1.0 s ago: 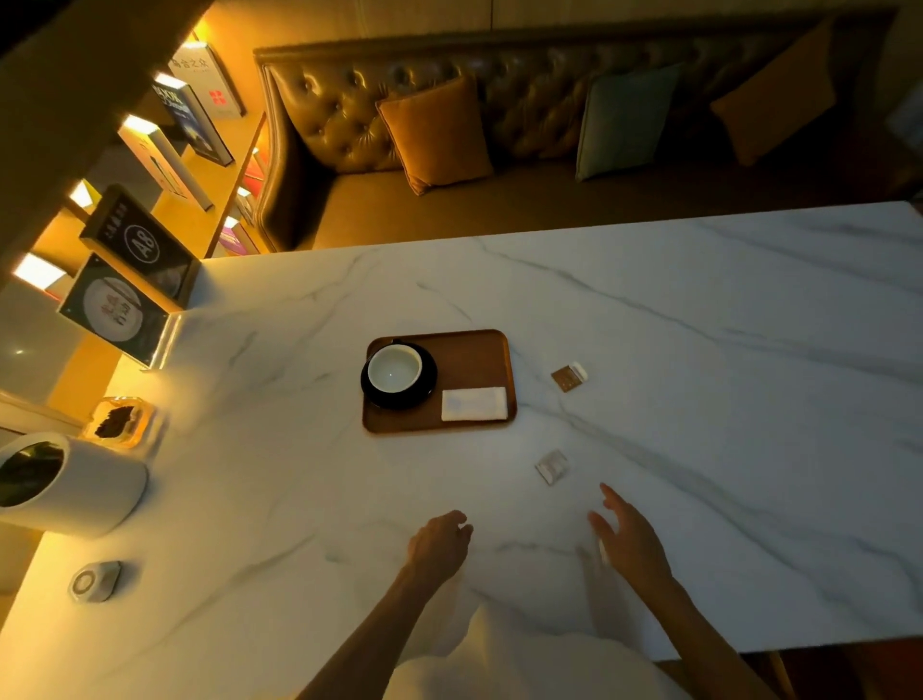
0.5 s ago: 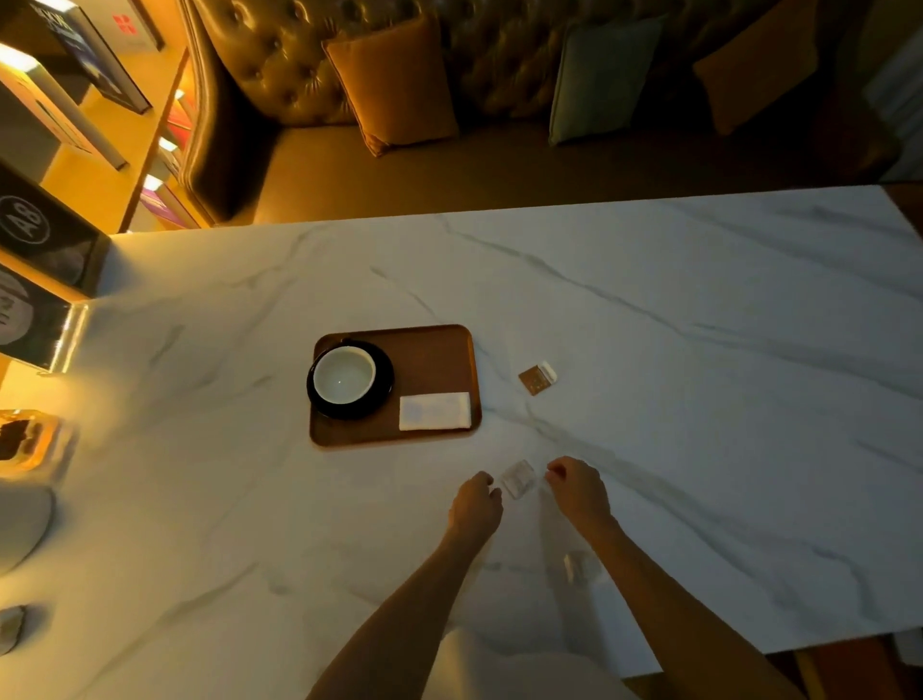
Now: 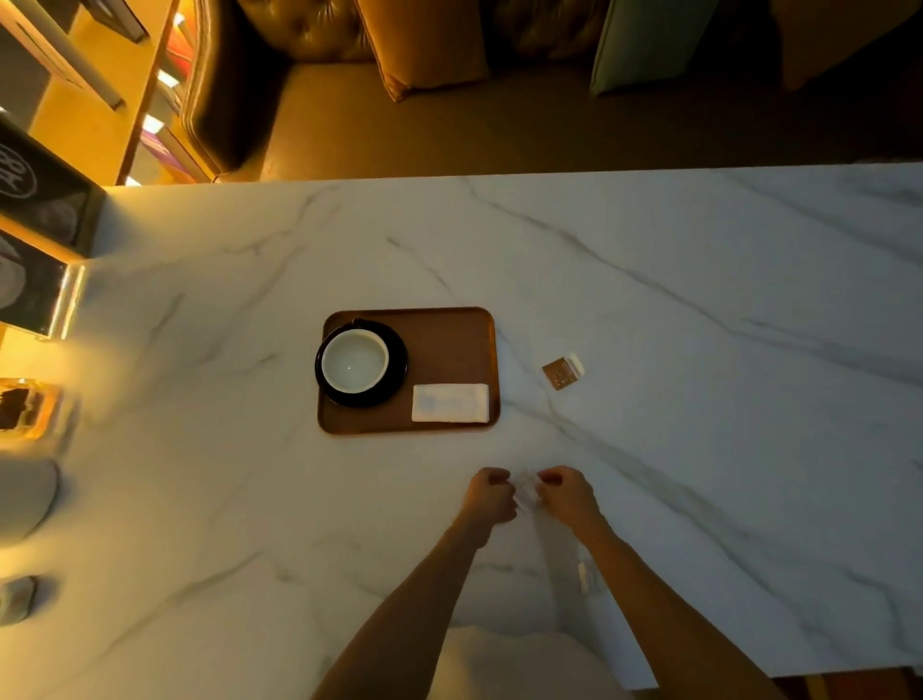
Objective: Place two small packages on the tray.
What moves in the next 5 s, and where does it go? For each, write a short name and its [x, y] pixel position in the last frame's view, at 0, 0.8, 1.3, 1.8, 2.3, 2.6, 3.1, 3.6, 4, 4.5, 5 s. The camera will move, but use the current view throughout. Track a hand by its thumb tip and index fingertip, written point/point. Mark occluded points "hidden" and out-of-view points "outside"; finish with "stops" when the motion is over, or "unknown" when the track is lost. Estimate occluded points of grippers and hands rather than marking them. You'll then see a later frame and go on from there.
small brown and white packet: [526, 489] [457, 601] [473, 611] [470, 599] [512, 520] [509, 489] [491, 464] [478, 439] [456, 440] [449, 486] [399, 492]
small brown and white packet: [588, 577] [588, 577] [588, 577] [594, 581] [573, 537] [509, 475] [493, 462] [478, 440] [457, 441] [451, 485] [401, 490]
small brown and white packet: [562, 371] [562, 371] [562, 371] [562, 371] [562, 371] [562, 371] [562, 371] [556, 370] [554, 392] [459, 448] [403, 480]
left hand: [511, 494]/[508, 480] [443, 602]/[452, 597] [471, 610]/[465, 604] [470, 601]/[465, 591] [512, 526]/[520, 516] [503, 475]/[515, 474] [487, 446]/[489, 445] [462, 422]/[469, 415] [449, 431]/[455, 417] [450, 464]/[447, 467] [399, 484]/[406, 479]
right hand: [538, 483]/[540, 479] [449, 601]/[440, 598] [609, 574]/[599, 564] [600, 579]/[600, 572] [579, 541]/[583, 525] [527, 471]/[518, 464] [519, 454]/[504, 452] [558, 365]/[553, 349] [552, 393]/[561, 384] [442, 464]/[437, 446] [410, 497]/[415, 463]

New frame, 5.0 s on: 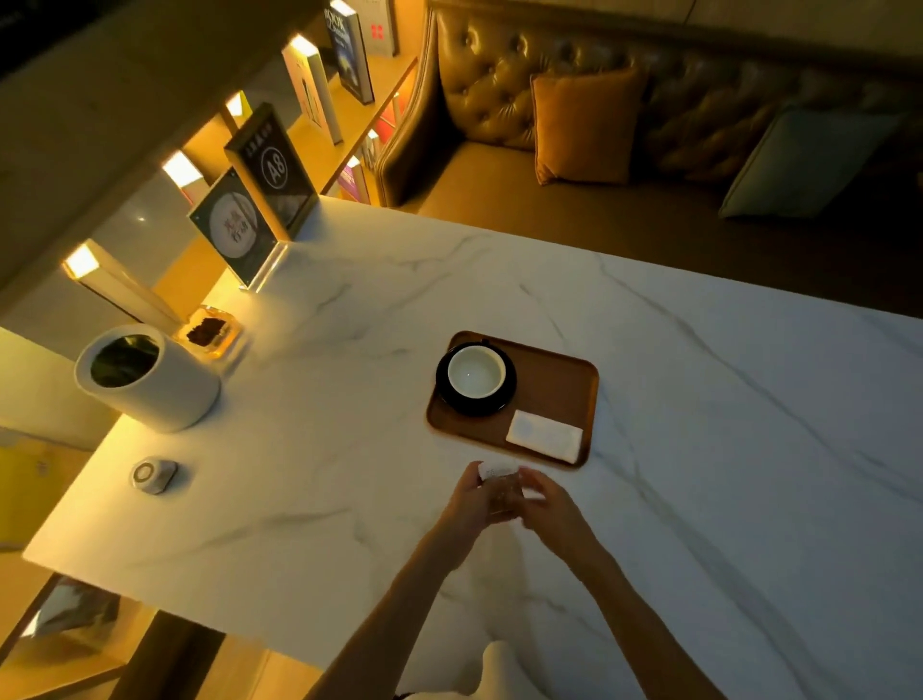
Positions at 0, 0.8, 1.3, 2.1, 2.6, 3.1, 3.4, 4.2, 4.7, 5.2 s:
small brown and white packet: [499, 486] [521, 484] [521, 480] [520, 475] [527, 469] [558, 407] [560, 384] stops
small brown and white packet: [499, 486] [521, 484] [521, 480] [520, 475] [527, 469] [558, 407] [560, 384] stops
small brown and white packet: [499, 481] [520, 488] [520, 483] [520, 477] [527, 471] [558, 409] [560, 385] stops
left hand: [502, 478]/[509, 476] [503, 489]/[512, 477] [514, 479]/[514, 472] [509, 467]/[509, 465] [517, 456]/[516, 457] [539, 397]/[539, 398] [546, 372]/[543, 369] [536, 379]/[539, 382] [542, 384]/[540, 381] [544, 382]/[540, 378]
right hand: [509, 492]/[515, 468] [529, 483]/[530, 474] [534, 481]/[535, 474] [537, 476]/[535, 470] [537, 469]/[539, 465] [578, 405]/[577, 397] [579, 384]/[578, 382] [579, 393]/[578, 381] stops

